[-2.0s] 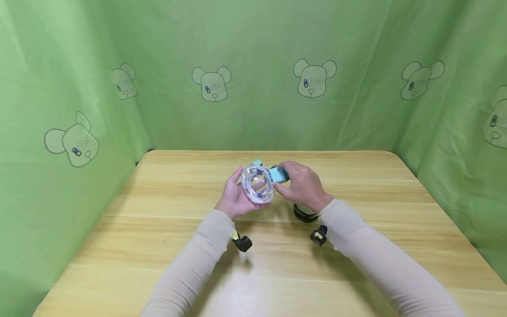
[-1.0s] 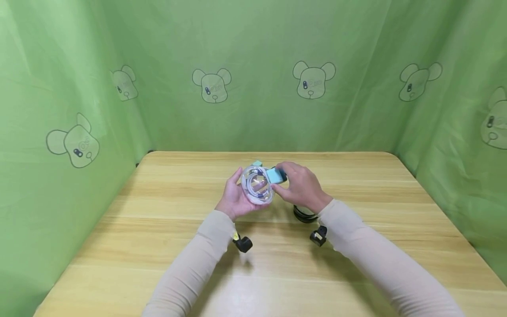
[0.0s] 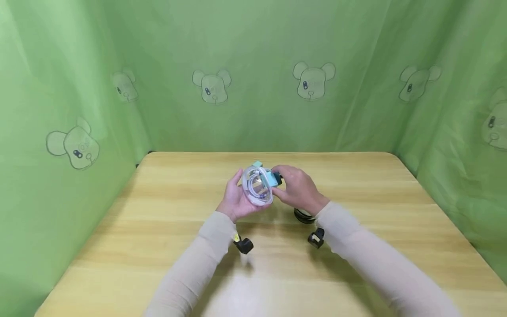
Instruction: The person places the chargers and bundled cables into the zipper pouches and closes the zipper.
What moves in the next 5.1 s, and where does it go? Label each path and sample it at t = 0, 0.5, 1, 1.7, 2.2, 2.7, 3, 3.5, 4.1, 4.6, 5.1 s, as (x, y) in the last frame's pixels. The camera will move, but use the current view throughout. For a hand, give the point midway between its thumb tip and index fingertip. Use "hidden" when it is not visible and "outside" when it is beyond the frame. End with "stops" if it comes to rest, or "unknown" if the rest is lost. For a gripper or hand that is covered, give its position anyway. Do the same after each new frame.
light blue and dark charger: (273, 178) (269, 181) (268, 182) (264, 183) (262, 184) (261, 183) (260, 186) (260, 185) (258, 184) stops

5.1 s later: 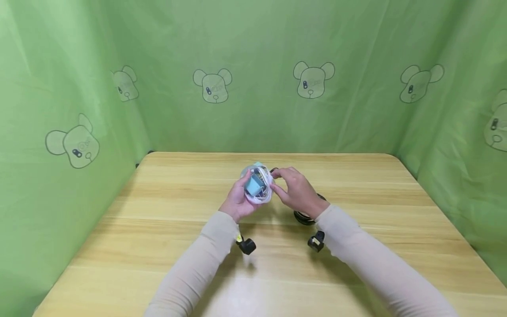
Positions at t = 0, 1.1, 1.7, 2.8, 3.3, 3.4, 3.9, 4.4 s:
clear zipper pouch with coiled white cable: (257, 183) (255, 178) (254, 175) stops
right hand: (283, 180) (285, 189) (279, 195) (282, 189) (285, 189) stops

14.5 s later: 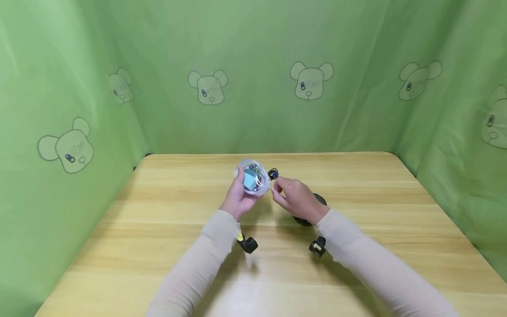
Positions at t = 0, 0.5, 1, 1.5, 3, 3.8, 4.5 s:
left hand: (256, 167) (259, 167) (261, 168) (264, 170) (268, 173) stops

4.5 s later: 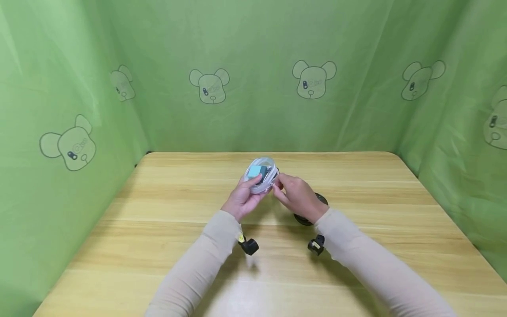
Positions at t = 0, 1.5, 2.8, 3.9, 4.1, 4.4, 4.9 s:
right hand: (288, 186) (293, 180) (298, 175) (292, 182) (290, 184) (284, 187) (284, 186)

